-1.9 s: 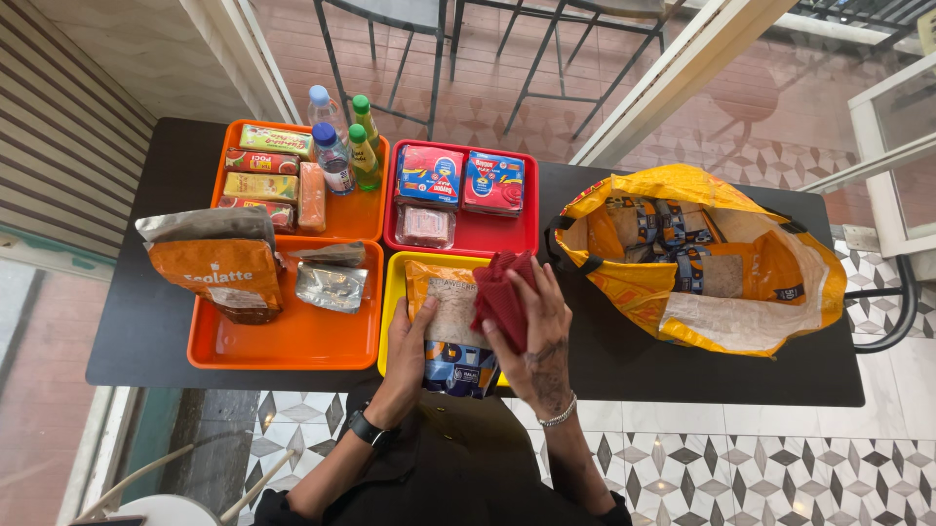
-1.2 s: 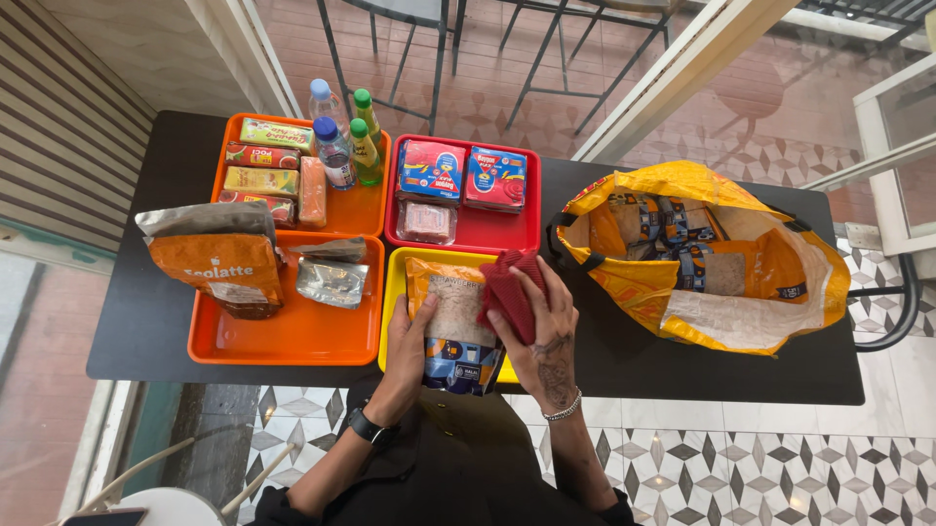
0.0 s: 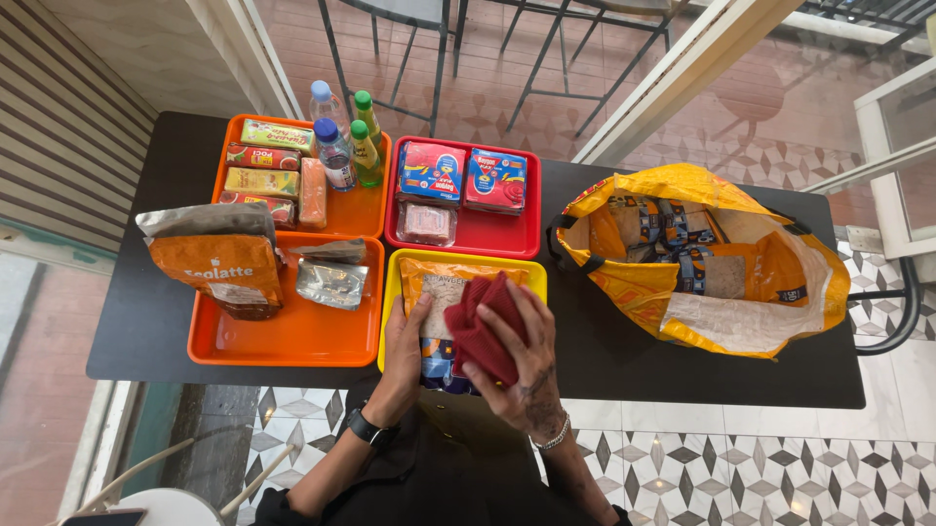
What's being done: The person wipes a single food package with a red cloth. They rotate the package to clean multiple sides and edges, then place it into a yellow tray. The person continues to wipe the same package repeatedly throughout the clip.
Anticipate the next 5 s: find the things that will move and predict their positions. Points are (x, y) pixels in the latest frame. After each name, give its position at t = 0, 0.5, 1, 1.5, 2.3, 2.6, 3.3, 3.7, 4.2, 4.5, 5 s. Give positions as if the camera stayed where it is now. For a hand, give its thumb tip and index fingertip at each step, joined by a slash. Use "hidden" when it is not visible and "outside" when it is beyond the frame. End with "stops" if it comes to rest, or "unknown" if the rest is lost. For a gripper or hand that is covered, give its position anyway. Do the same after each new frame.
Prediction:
orange and blue food package: (452, 326) (454, 325) (449, 317) (469, 256) (472, 244) (466, 244) (465, 303) (465, 312) (471, 316) (473, 330) (470, 349)
red cloth: (484, 324) (493, 314) (500, 304) (539, 300) (538, 312) (522, 346) (496, 306) (483, 313) (467, 292) (463, 308) (466, 320)
left hand: (422, 297)/(432, 288) (424, 295)/(432, 290) (419, 288)/(425, 277) (457, 264)/(445, 245) (464, 254)/(442, 230) (463, 259)/(427, 230) (457, 306)/(442, 269) (439, 291)/(443, 279) (434, 319)/(447, 281) (463, 326)/(451, 287) (460, 336)/(452, 293)
right hand: (466, 361)/(487, 306) (470, 347)/(491, 296) (478, 335)/(508, 280) (504, 322)/(558, 288) (500, 332)/(552, 298) (501, 377)/(546, 341) (480, 333)/(514, 278) (469, 344)/(500, 287) (457, 326)/(483, 272) (528, 287)/(508, 262) (507, 305)/(511, 289)

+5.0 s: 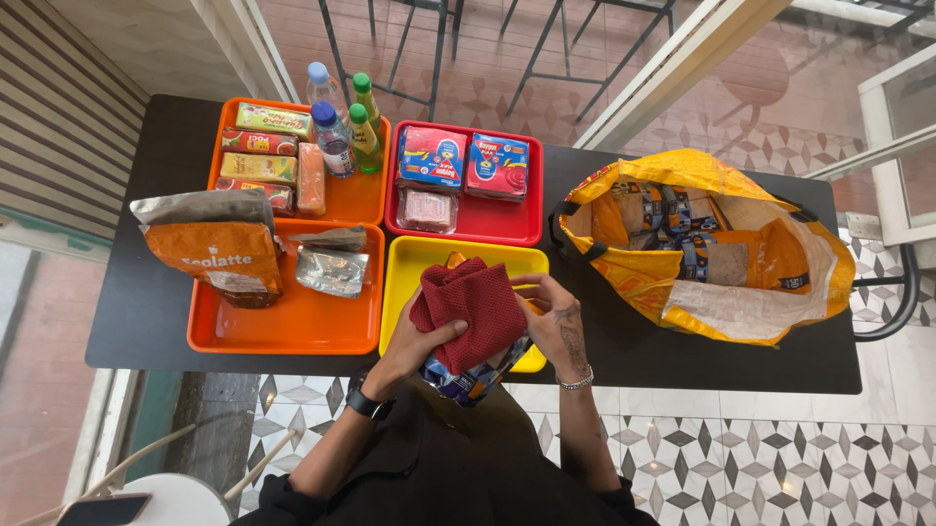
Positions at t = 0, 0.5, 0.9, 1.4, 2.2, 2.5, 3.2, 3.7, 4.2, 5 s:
orange and blue food package: (474, 339) (487, 315) (505, 312) (520, 301) (528, 293) (526, 304) (538, 288) (537, 291) (536, 291) (504, 316)
red cloth: (469, 310) (475, 295) (486, 287) (492, 290) (500, 326) (485, 276) (470, 306) (468, 300) (473, 304) (458, 258)
left hand: (464, 326)/(456, 282) (479, 321)/(449, 278) (483, 305)/(460, 254) (516, 336)/(522, 285) (511, 378)/(528, 337) (506, 320)/(505, 270) (486, 338)/(467, 276) (485, 323)/(467, 265) (486, 341)/(470, 265) (457, 301)/(464, 240)
right hand: (510, 295)/(515, 279) (527, 289)/(543, 262) (534, 292)/(560, 268) (550, 284)/(579, 265) (571, 278)/(590, 259) (565, 281)/(585, 263) (590, 279)/(607, 260) (589, 283)/(608, 263) (590, 282)/(606, 264) (556, 295)/(573, 272)

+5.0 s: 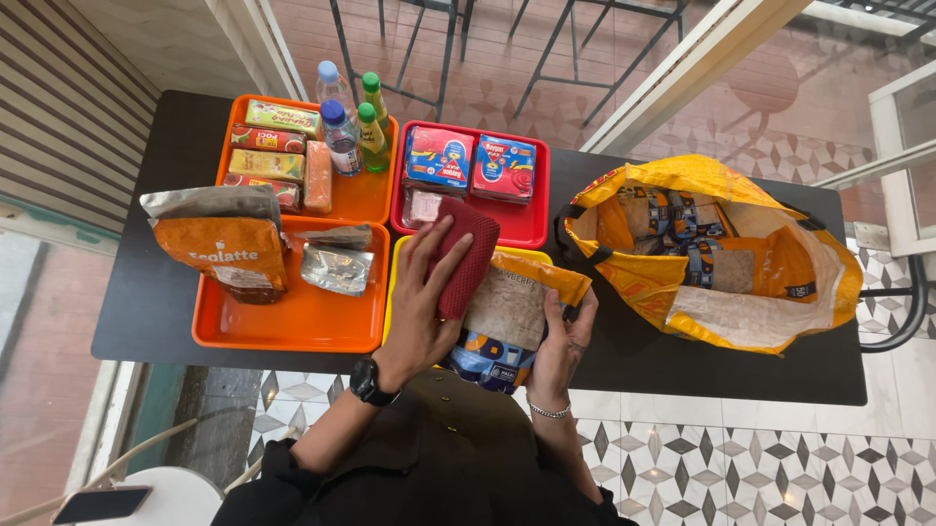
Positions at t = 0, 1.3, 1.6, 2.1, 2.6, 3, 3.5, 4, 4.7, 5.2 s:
orange and blue food package: (506, 316) (528, 310) (523, 314) (526, 317) (545, 288) (557, 260) (551, 243) (549, 236) (518, 292) (512, 295)
red cloth: (461, 256) (491, 281) (505, 302) (501, 287) (493, 312) (481, 322) (498, 334) (490, 330) (487, 273) (511, 325)
left hand: (459, 299)/(466, 238) (500, 323)/(516, 272) (504, 352)/(534, 308) (500, 336)/(528, 287) (507, 357)/(515, 313) (503, 357)/(501, 331) (510, 369)/(512, 337) (497, 360)/(500, 327) (485, 303)/(497, 255) (508, 367)/(537, 325)
right hand: (558, 295)/(576, 272) (562, 293)/(594, 272) (550, 296)/(582, 273) (557, 297)/(587, 275) (593, 280)/(618, 264) (615, 266)/(616, 249) (609, 258)/(594, 238) (603, 249)/(581, 229) (554, 276)/(576, 258) (550, 279)/(573, 261)

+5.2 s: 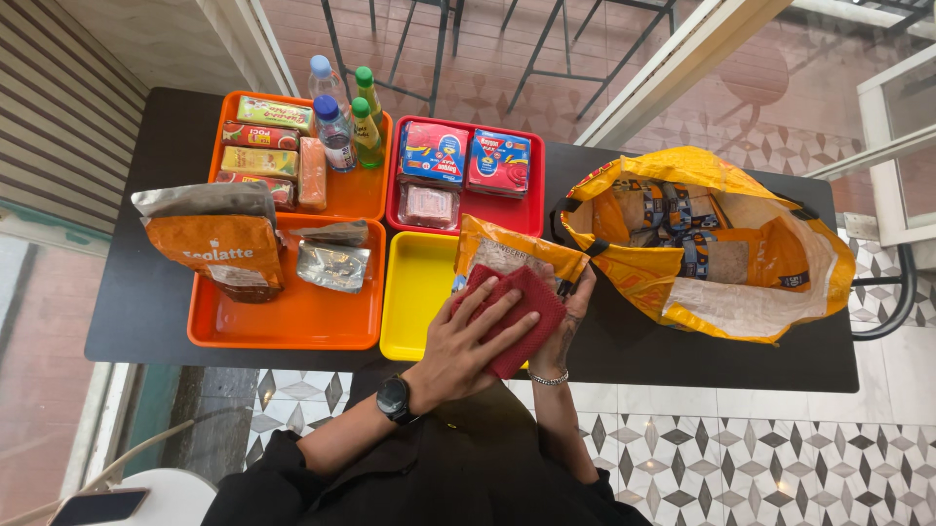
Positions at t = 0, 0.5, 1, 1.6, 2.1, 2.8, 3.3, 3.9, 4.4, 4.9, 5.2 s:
orange and blue food package: (510, 288) (507, 296) (510, 306) (506, 310) (505, 310) (497, 306) (511, 312) (518, 307) (528, 282) (520, 245) (523, 244)
red cloth: (510, 317) (510, 319) (495, 284) (510, 298) (503, 296) (506, 309) (498, 292) (504, 293) (497, 300) (490, 322) (483, 314)
left hand: (508, 359)/(537, 317) (504, 364)/(532, 318) (494, 327)/(511, 272) (504, 344)/(536, 299) (503, 338)/(524, 291) (507, 361)/(526, 314) (504, 335)/(515, 289) (509, 340)/(521, 293) (513, 345)/(509, 299) (508, 360)/(516, 343) (501, 358)/(505, 335)
right hand: (549, 271)/(571, 253) (545, 283)/(566, 264) (549, 286)/(567, 267) (544, 289)/(561, 268) (542, 292)/(556, 270) (540, 292)/(550, 272) (544, 292)/(557, 272) (555, 284)/(557, 274) (576, 271)/(575, 258) (571, 254)/(537, 239) (570, 257)/(541, 237)

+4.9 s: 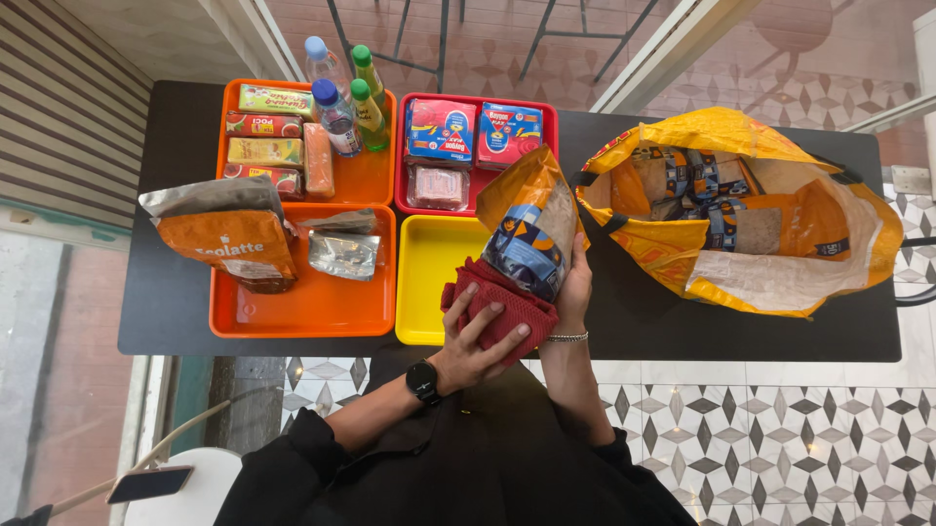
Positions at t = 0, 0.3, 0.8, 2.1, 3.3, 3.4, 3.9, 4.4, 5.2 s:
orange and blue food package: (529, 228) (532, 227) (552, 235) (530, 285) (511, 283) (515, 285) (505, 295) (493, 301) (471, 296)
red cloth: (500, 310) (493, 302) (518, 323) (490, 254) (521, 281) (519, 283) (500, 286) (496, 288) (471, 271)
left hand: (521, 348)/(527, 331) (513, 346)/(516, 324) (514, 365)/(530, 333) (517, 300)/(512, 244) (508, 311)/(511, 251) (499, 306)/(484, 241) (477, 295)/(467, 257) (474, 298)/(476, 272) (419, 266)/(451, 255)
right hand: (583, 235)/(547, 221) (582, 239)/(551, 218) (600, 245)/(560, 225) (566, 262)/(567, 251) (557, 272)/(558, 250) (557, 269)/(562, 248) (547, 266)/(552, 246) (568, 254)/(538, 243) (447, 317)/(457, 253)

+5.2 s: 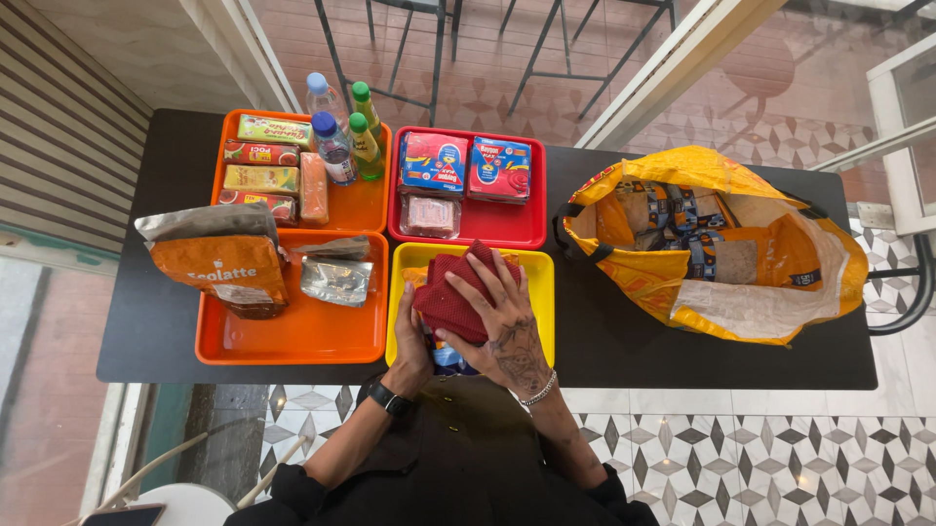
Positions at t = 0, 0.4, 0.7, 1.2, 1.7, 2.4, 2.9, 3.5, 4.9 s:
orange and blue food package: (458, 319) (453, 318) (454, 320) (458, 324) (459, 321) (453, 321) (459, 332) (454, 333) (417, 322)
red cloth: (459, 294) (467, 293) (458, 310) (486, 287) (472, 293) (473, 284) (476, 295) (492, 298) (431, 295)
left hand: (407, 287)/(439, 278) (412, 285)/(437, 281) (416, 287)/(433, 274) (428, 288)/(440, 278) (426, 285)/(441, 273) (428, 284)/(439, 271) (439, 293)/(450, 278) (435, 295)/(445, 283) (384, 290)/(394, 275)
right hand: (435, 338)/(446, 276) (447, 334)/(458, 277) (442, 350)/(456, 286) (455, 322)/(498, 256) (451, 340)/(486, 261) (464, 316)/(482, 254) (457, 310)/(471, 258) (471, 301)/(485, 257) (414, 331)/(423, 267)

